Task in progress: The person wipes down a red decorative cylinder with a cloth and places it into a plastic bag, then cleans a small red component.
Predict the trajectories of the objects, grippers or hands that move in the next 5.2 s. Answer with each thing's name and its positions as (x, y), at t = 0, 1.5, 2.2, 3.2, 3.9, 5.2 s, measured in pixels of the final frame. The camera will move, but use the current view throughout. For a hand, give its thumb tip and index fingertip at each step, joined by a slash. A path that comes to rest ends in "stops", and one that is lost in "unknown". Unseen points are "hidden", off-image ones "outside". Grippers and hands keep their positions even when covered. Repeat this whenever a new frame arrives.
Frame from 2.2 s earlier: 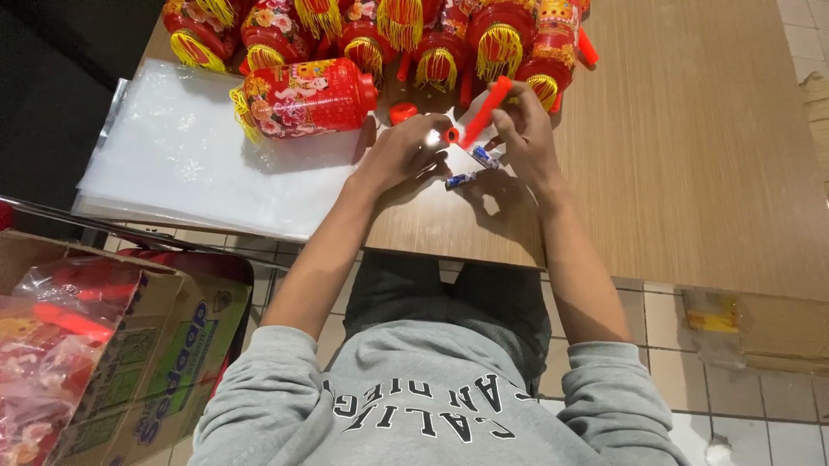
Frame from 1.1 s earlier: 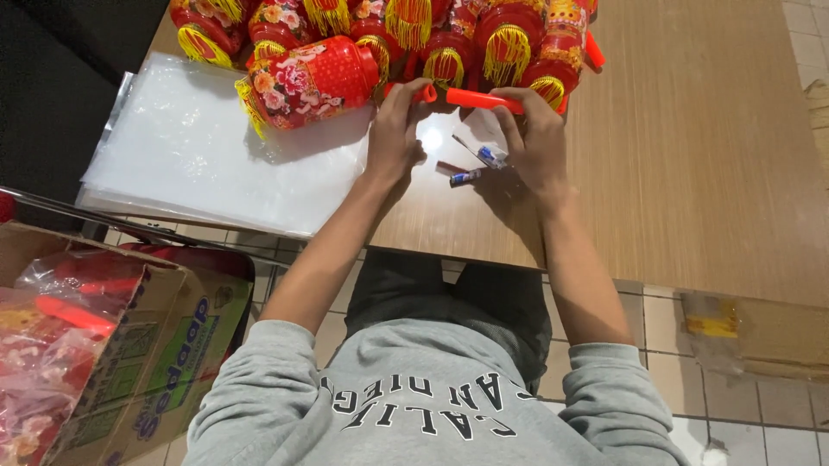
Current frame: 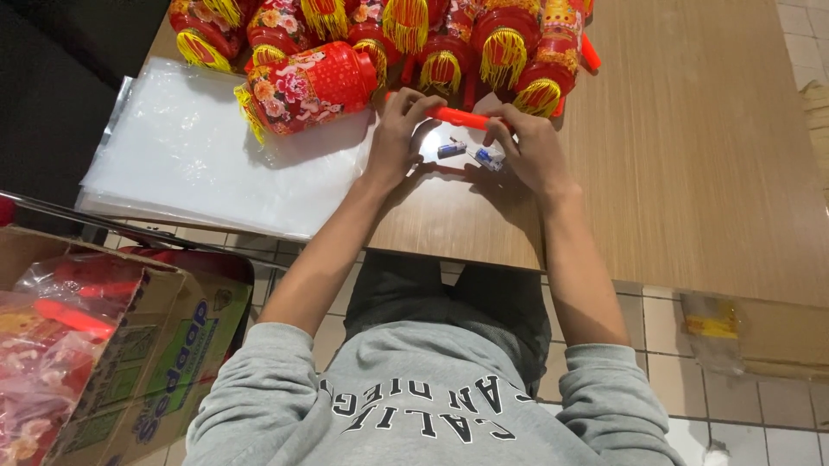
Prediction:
red lantern with yellow tassel: (308, 88) (308, 88) (308, 88) (405, 123) (394, 126) (406, 73)
red plastic handle tube: (464, 119) (466, 125) (471, 130) (462, 134) (444, 148) (444, 148)
red plastic handle head: (399, 101) (403, 104) (406, 106) hidden (443, 117) hidden
clear plastic bag: (231, 149) (231, 149) (231, 149) (231, 149) (231, 149) (309, 153)
left hand: (434, 119)/(442, 99) (445, 125)/(448, 110) (447, 132)/(451, 118) (409, 109)/(371, 82) (321, 108)/(319, 90) (307, 108)/(304, 95)
right hand: (487, 123)/(484, 119) (478, 124)/(484, 140) (476, 131)/(484, 135) (471, 145)/(470, 135) (459, 139)/(461, 119) (402, 81)/(454, 2)

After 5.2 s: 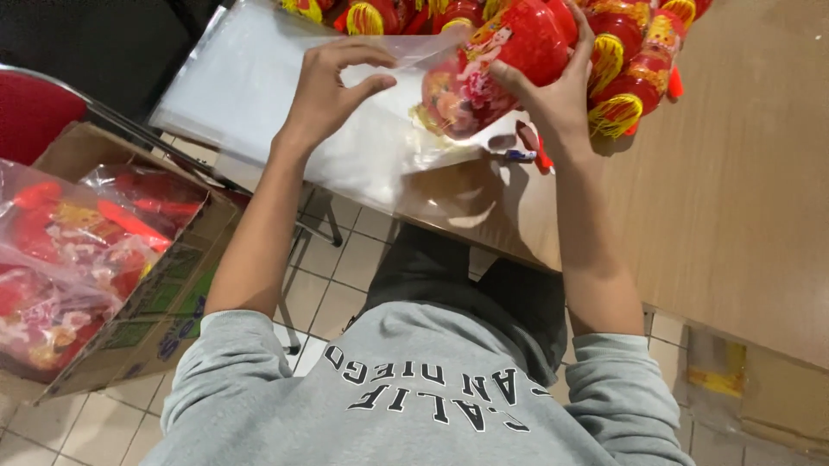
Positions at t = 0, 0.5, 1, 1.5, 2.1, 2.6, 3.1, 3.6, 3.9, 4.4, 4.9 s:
red lantern with yellow tassel: (499, 65) (488, 84) (475, 81) (477, 78) (492, 53) (508, 68) (511, 84) (498, 141) (510, 132) (533, 116) (520, 123)
red plastic handle tube: (541, 155) (561, 124) (582, 91) (605, 56) (541, 121) (550, 126) (555, 142) (519, 193) (534, 187) (549, 179) (547, 174)
red plastic handle head: hidden hidden hidden (615, 10) (584, 6) (594, 31) (593, 44) (568, 103) (581, 99) (606, 73) (590, 70)
clear plastic bag: (395, 123) (451, 157) (468, 146) (470, 135) (505, 122) (514, 107) (518, 105) (516, 120) (533, 119) (536, 116) (533, 112)
left hand: (399, 78)/(398, 65) (489, 115)/(490, 53) (482, 91)/(497, 31) (485, 92)/(496, 28) (493, 58)/outside (520, 16)/outside (532, 0)/outside outside (486, 23)/outside (466, 143)/(486, 114) (479, 31)/(477, 32)
right hand: (500, 71)/(573, 3) (477, 131)/(567, 48) (512, 120)/(539, 62) (626, 23)/outside (577, 90)/(602, 32) (628, 19)/outside (637, 7)/(616, 7) (622, 51)/(578, 44) (601, 71)/(598, 55) (631, 58)/(603, 58) (632, 59)/(627, 43)

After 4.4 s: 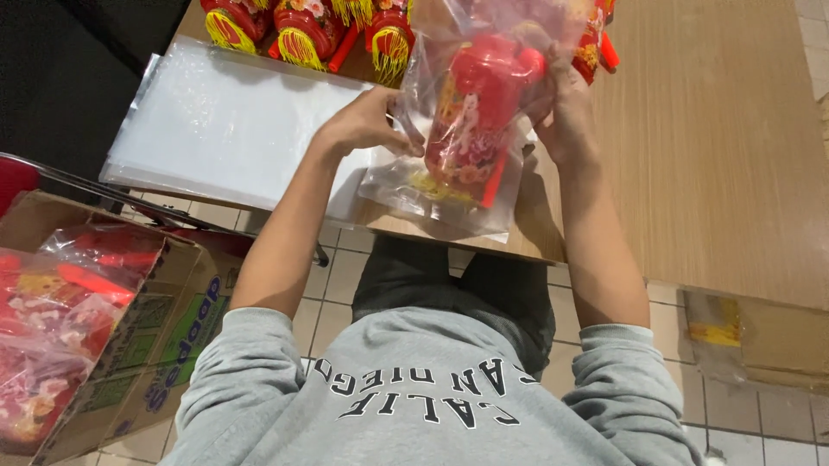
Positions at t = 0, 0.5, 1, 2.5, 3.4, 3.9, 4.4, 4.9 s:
red lantern with yellow tassel: (474, 116) (464, 125) (468, 126) (462, 156) (473, 104) (351, 90) (292, 105) (281, 102)
red plastic handle tube: (495, 177) (493, 172) (495, 174) (494, 187) (532, 127) (349, 90) (279, 139) (298, 145)
red plastic handle head: (531, 65) (517, 63) (516, 62) (506, 87) hidden hidden hidden hidden
clear plastic bag: (469, 119) (467, 114) (467, 113) (457, 138) (487, 108) (359, 95) (304, 112) (283, 97)
left hand: (412, 154)/(427, 123) (402, 44)/(401, 46) (408, 34)/(400, 24) (379, 68)/(404, 15) (494, 195)/(442, 70) (383, 150)/(312, 61) (301, 128)/(215, 14) (300, 73)/(290, 48)
right hand: (551, 46)/(527, 50) (554, 47)/(548, 31) (555, 38)/(542, 31) (536, 92)/(558, 63) (543, 126)/(520, 94) (371, 54)/(369, 31) (260, 114)/(281, 45) (279, 126)/(277, 80)

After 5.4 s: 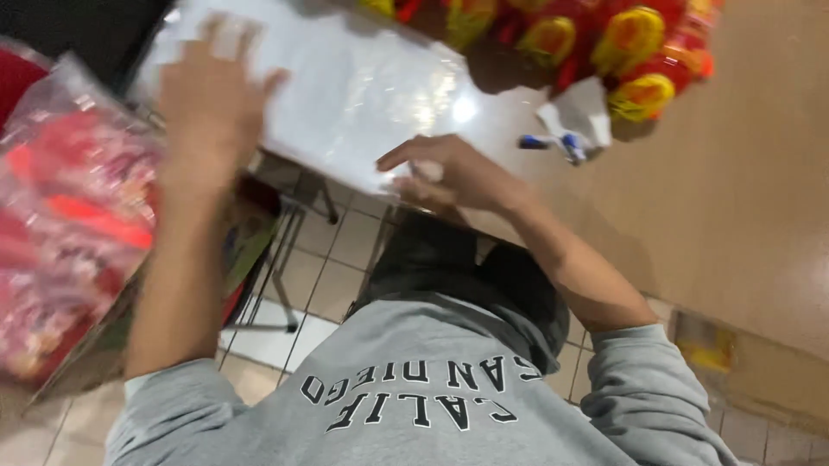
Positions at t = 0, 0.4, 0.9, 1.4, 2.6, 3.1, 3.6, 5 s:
red lantern with yellow tassel: (635, 26) (635, 26) (541, 8) (626, 8) (419, 93) (422, 103) (432, 106) (442, 121)
white tissue cloth: (579, 114) (579, 114) (579, 114) (579, 114) (526, 70) (443, 82) (441, 103) (452, 102)
left hand: (283, 74)/(255, 24) (447, 92)/(433, 92) (437, 100)/(428, 91) (444, 92)/(440, 85) (369, 73)/(422, 61) (381, 77)/(433, 66) (398, 83)/(460, 87) (407, 89)/(452, 99)
right hand: (395, 187)/(379, 174) (495, 50)/outside (514, 24)/outside outside (560, 70)/(554, 58) (430, 130)/(446, 70) (424, 191)/(414, 122) (445, 172)/(438, 102)

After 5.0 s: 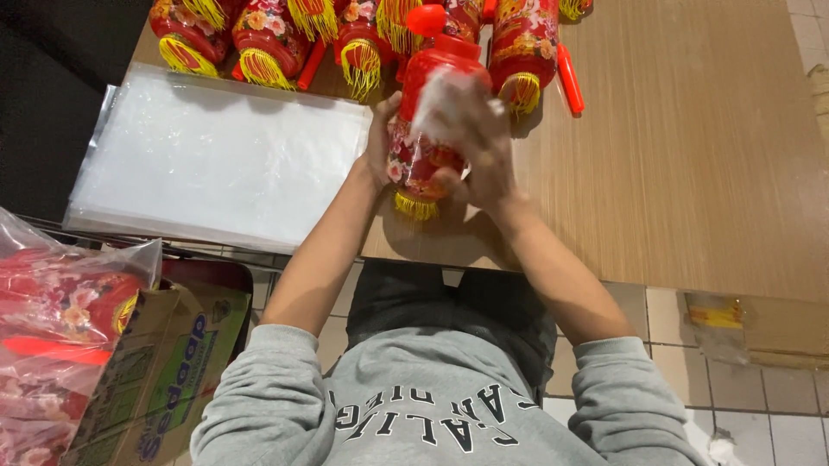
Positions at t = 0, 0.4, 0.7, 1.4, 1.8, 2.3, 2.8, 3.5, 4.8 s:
red lantern with yellow tassel: (434, 123) (404, 95) (432, 118) (448, 100) (438, 97) (433, 109) (436, 114) (449, 138) (431, 113)
white tissue cloth: (442, 104) (413, 117) (461, 77) (493, 70) (462, 80) (470, 73) (451, 90) (472, 109) (450, 115)
left hand: (403, 95)/(447, 105) (354, 80)/(415, 61) (399, 93)/(450, 99) (399, 91)/(388, 50) (403, 89)/(422, 56) (393, 87)/(440, 77) (388, 88)/(432, 73) (429, 120)/(448, 80) (388, 86)/(441, 86)
right hand: (438, 172)/(431, 106) (401, 198)/(414, 121) (440, 154)/(469, 77) (439, 143)/(499, 71) (414, 161)/(468, 78) (445, 153)/(477, 72) (445, 153)/(452, 87) (468, 133)/(465, 109) (438, 143)/(435, 133)

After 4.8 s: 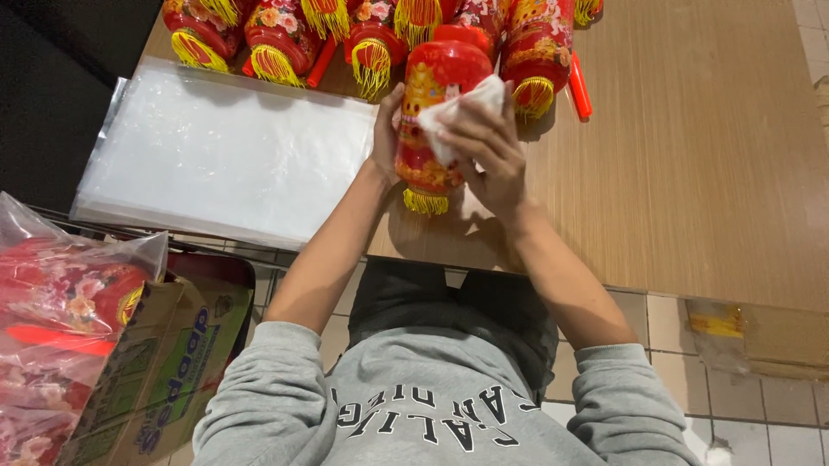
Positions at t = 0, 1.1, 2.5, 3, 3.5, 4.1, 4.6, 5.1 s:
red lantern with yellow tassel: (440, 114) (421, 96) (426, 95) (422, 93) (456, 139) (455, 140) (454, 135) (446, 120)
white tissue cloth: (460, 116) (453, 141) (447, 136) (448, 140) (492, 106) (497, 100) (497, 96) (483, 94)
left hand: (399, 86)/(452, 88) (375, 79)/(445, 71) (372, 79)/(440, 71) (379, 73)/(444, 70) (423, 115)/(466, 130) (421, 125)/(466, 128) (424, 112)/(464, 120) (412, 90)/(468, 103)
right hand: (447, 144)/(444, 134) (437, 169)/(443, 155) (432, 165)/(434, 154) (434, 170)/(437, 156) (502, 123)/(497, 84) (506, 119)/(499, 81) (498, 124)/(499, 77) (473, 147)/(467, 95)

